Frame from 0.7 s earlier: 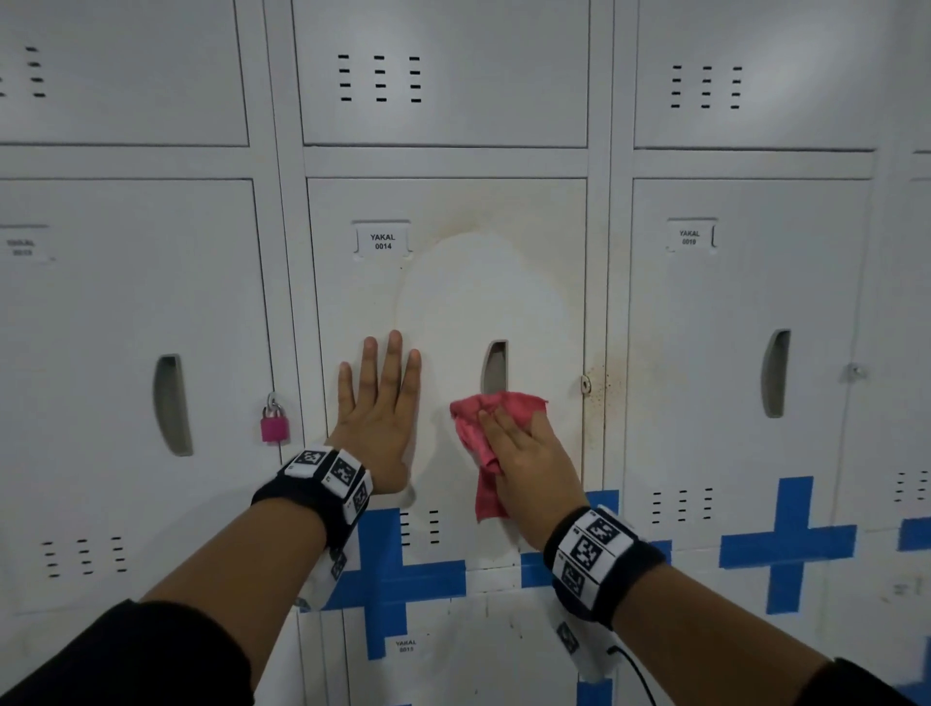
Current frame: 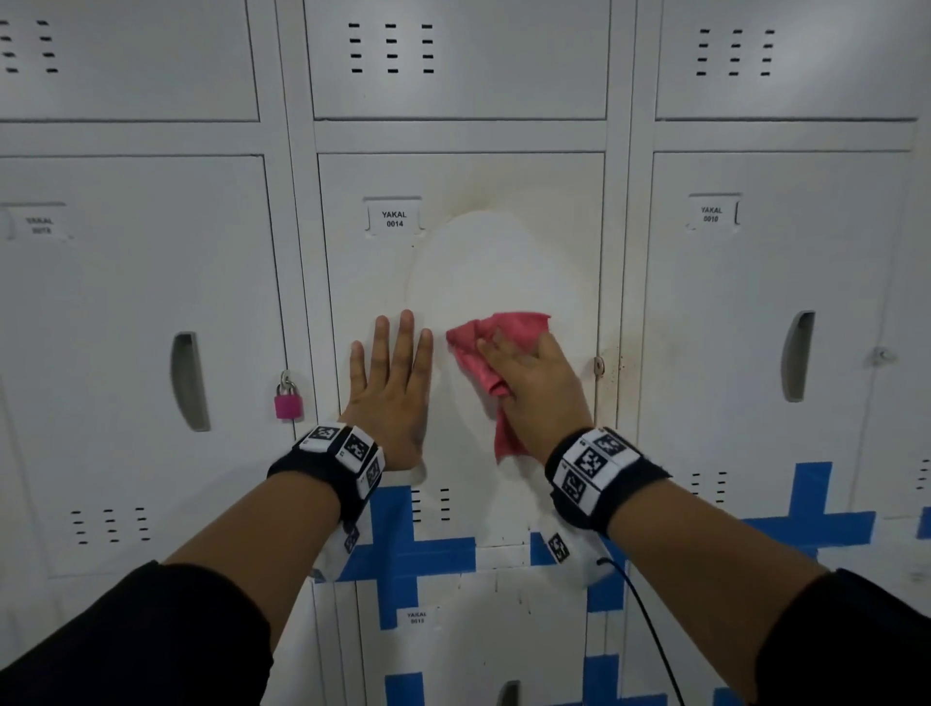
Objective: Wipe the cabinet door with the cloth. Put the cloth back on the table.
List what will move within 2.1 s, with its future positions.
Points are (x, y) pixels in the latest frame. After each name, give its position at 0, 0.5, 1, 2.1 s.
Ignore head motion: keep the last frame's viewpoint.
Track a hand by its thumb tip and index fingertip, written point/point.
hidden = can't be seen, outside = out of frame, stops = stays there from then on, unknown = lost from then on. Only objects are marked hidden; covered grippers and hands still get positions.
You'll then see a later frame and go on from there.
pink cloth: (495, 357) (556, 351) (536, 391) outside
left hand: (411, 447)/(419, 331) (422, 437)/(422, 328) (434, 460)/(421, 355) outside/(170, 662)
right hand: (494, 381)/(482, 343) (551, 342)/(534, 322) (541, 391)/(531, 355) outside/(199, 688)

